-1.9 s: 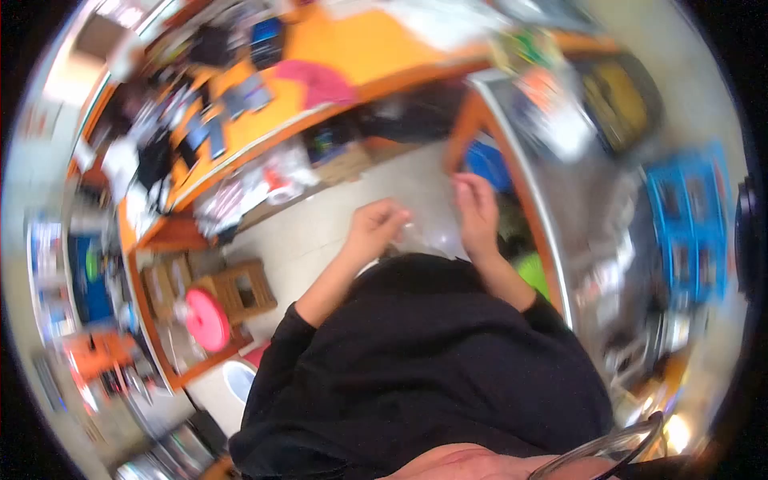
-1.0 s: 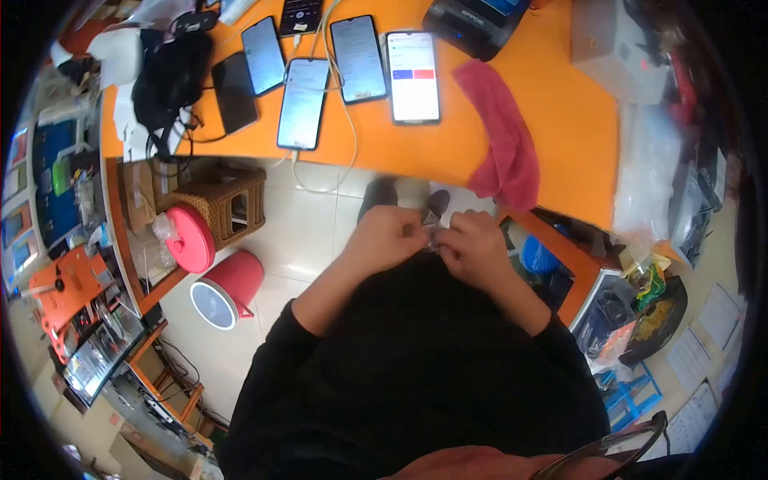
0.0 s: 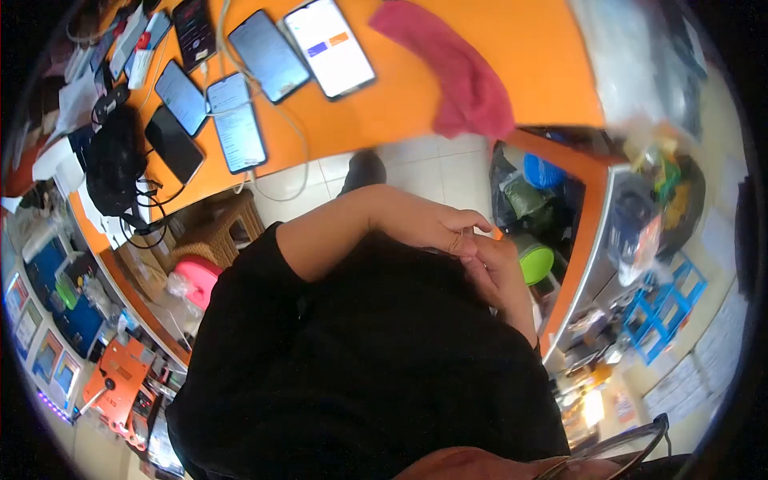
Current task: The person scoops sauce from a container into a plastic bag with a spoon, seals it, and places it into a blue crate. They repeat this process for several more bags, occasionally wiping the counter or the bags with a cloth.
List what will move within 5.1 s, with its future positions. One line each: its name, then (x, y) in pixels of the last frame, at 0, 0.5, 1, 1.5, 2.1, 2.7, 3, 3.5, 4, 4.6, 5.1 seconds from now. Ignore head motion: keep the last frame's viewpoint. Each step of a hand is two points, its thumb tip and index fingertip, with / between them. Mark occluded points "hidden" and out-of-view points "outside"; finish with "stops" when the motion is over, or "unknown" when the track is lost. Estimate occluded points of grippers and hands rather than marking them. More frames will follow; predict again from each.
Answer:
black long-handled spoon: hidden hidden (576, 375) (580, 377) (578, 379) (576, 371) (586, 386) (596, 404) (593, 410) (581, 378) (587, 397)
small clear zip bag: (462, 244) (536, 380) (590, 370) (595, 365) (585, 369) (589, 372) (589, 381) stops
left hand: (475, 254)/(484, 237) (538, 387)/(537, 371) (598, 376)/(597, 359) (587, 368)/(610, 361) (578, 369)/(598, 364) (581, 371)/(603, 370) (581, 379)/(603, 378) stops
right hand: (460, 255)/(459, 251) (535, 388)/(539, 383) (565, 374)/(574, 378) (577, 376)/(578, 375) (577, 378)/(579, 376) (577, 375)/(577, 372) (589, 392)/(590, 388) (598, 402)/(600, 402) (593, 408)/(593, 410) (580, 377)/(581, 376) (587, 403)/(589, 401)

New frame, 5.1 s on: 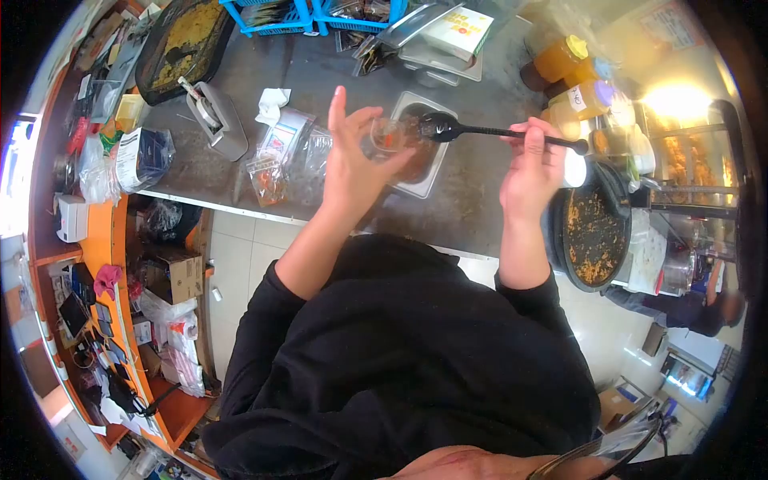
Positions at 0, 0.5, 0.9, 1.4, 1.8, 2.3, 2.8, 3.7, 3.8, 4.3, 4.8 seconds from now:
black long-handled spoon: (494, 132) (493, 123) hidden hidden hidden hidden hidden hidden (375, 153) stops
small clear zip bag: (389, 137) (405, 141) (412, 148) (410, 152) (416, 155) (420, 145) (428, 148) (319, 146) (297, 131) (278, 87) (278, 87)
left hand: (410, 154)/(337, 91) (420, 160)/(349, 95) (430, 168)/(366, 101) (427, 165)/(360, 100) (437, 170)/(377, 98) (441, 155)/(367, 84) (414, 135)/(419, 127) (292, 132)/(294, 120) (263, 131)/(260, 110) (245, 184)/(244, 190) (253, 182)/(259, 195)
right hand: (537, 129)/(532, 120) (536, 132)/(532, 123) (453, 137)/(431, 131) (457, 144)/(436, 143) (443, 156)/(438, 149) (432, 164)/(439, 144) (453, 138)/(452, 128) (305, 123)/(303, 121) (279, 114)/(283, 113) (272, 159)/(275, 152) (252, 194)/(253, 187)

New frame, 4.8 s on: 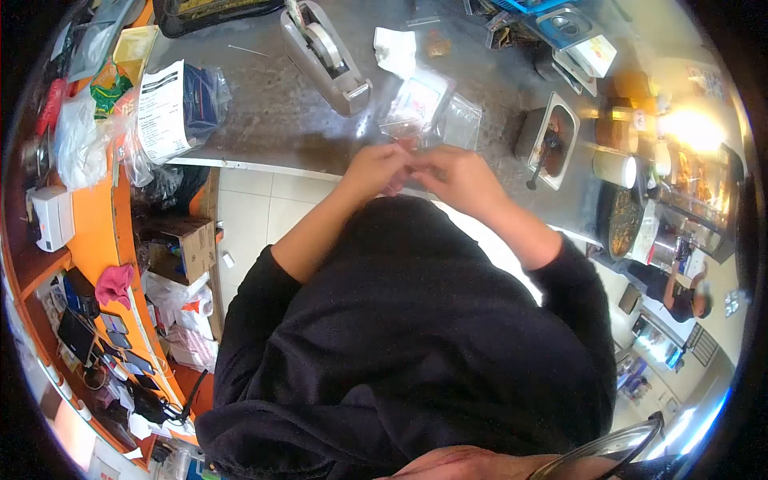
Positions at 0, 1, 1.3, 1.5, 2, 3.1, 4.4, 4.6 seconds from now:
small clear zip bag of sauce: (406, 168) (421, 166) (423, 161) (424, 146) (473, 141) (460, 169) (495, 164) (501, 175)
left hand: (408, 154)/(409, 168) (421, 167)/(419, 181) (422, 165)/(419, 177) (398, 144)/(402, 133) (431, 153)/(444, 135) (439, 172)/(439, 168) (494, 153)/(491, 133) (539, 208)/(529, 133)
right hand: (423, 173)/(420, 163) (431, 173)/(437, 172) (440, 160)/(446, 151) (459, 150)/(469, 141) (503, 150)/(498, 135) (469, 184)/(469, 163) (543, 180)/(542, 177) (551, 188)/(552, 186)

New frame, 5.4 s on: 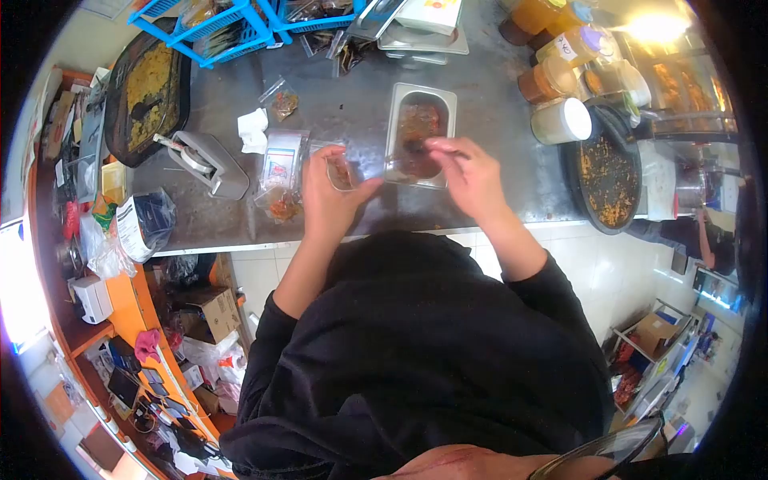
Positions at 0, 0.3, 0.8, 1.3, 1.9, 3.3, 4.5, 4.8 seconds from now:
black long-handled spoon: (437, 150) (442, 155) (480, 136) (475, 171) (491, 130) (417, 165) stops
small clear zip bag of sauce: (341, 173) (345, 164) (362, 148) (407, 143) (382, 143) (288, 216) (271, 199) (275, 196)
left hand: (375, 182)/(338, 151) (379, 173)/(343, 140) (395, 155)/(361, 123) (420, 150)/(399, 114) (415, 151)/(389, 123) (278, 208)/(277, 202) (260, 214)/(261, 209) (265, 205)/(267, 203)
right hand: (436, 155)/(433, 145) (453, 147)/(451, 140) (512, 131)/(513, 122) (511, 205)/(510, 216) (533, 141)/(534, 139) (289, 209)/(289, 201) (279, 183)/(285, 177) (280, 189)/(283, 183)

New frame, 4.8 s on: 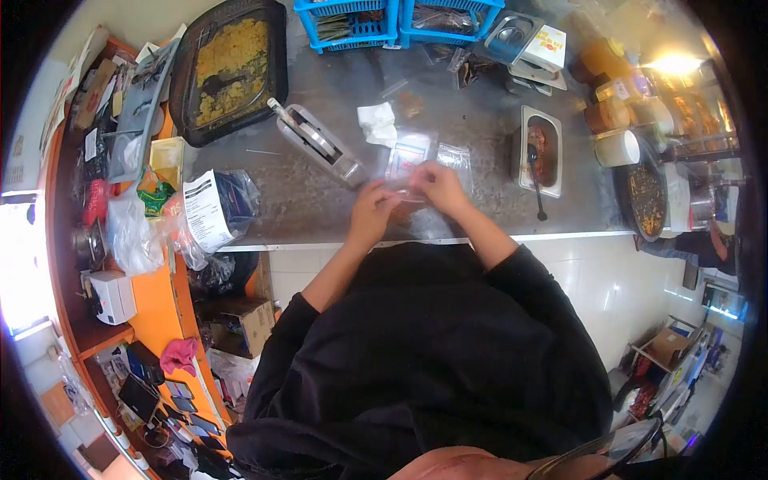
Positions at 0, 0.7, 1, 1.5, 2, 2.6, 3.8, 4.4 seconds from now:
small clear zip bag: (406, 101) (406, 101) (411, 112) (383, 58) (362, 23) hidden hidden hidden
small clear zip bag of sauce: (404, 191) (406, 105) (408, 107) (383, 57) (362, 23) hidden hidden hidden
small clear zip bag of sauce: (403, 202) (407, 108) (410, 110) (385, 59) (363, 24) hidden hidden hidden
small clear zip bag: hidden hidden hidden hidden hidden hidden (448, 191) (453, 227)
crumpled white tissue: (378, 124) (378, 124) (378, 124) (378, 124) (378, 124) (370, 147) (407, 88) (407, 88)
left hand: (393, 198)/(393, 198) (314, 186)/(304, 172) (308, 203)/(303, 194) (312, 205)/(309, 197) (313, 206)/(307, 196) (335, 199)/(345, 186) (435, 184)/(431, 192) (448, 216)/(446, 227)
right hand: (412, 184)/(415, 179) (405, 96)/(408, 93) (404, 98)/(410, 93) (383, 49)/(386, 50) (357, 29)/(364, 16) (387, 149)/(381, 141) (476, 176)/(464, 171) (464, 227)/(461, 219)

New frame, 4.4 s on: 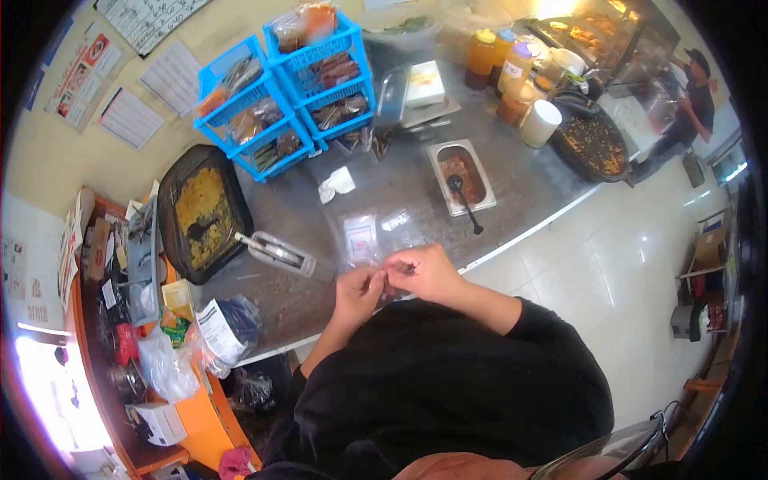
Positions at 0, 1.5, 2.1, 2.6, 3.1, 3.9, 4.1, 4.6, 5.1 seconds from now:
black long-handled spoon: (464, 203) (467, 172) (481, 188) (483, 185) (490, 160) (499, 158) (504, 163) (502, 152) (479, 190)
small clear zip bag: (386, 278) (409, 215) (428, 208) (436, 214) (442, 192) (462, 162) (461, 165) (461, 164) (431, 188)
left hand: (382, 272)/(386, 281) (425, 222)/(384, 197) (451, 214)/(395, 195) (459, 214)/(409, 193) (461, 198)/(417, 170) (481, 168)/(425, 143) (479, 169)/(423, 145) (479, 167)/(424, 141) (447, 186)/(388, 173)
right hand: (389, 274)/(386, 270) (477, 173)/(474, 167) (491, 170)/(486, 171) (496, 166)/(492, 167) (506, 137)/(501, 139) (526, 146)/(526, 146) (526, 154)/(529, 153) (534, 138)/(534, 135) (502, 201)/(496, 198)

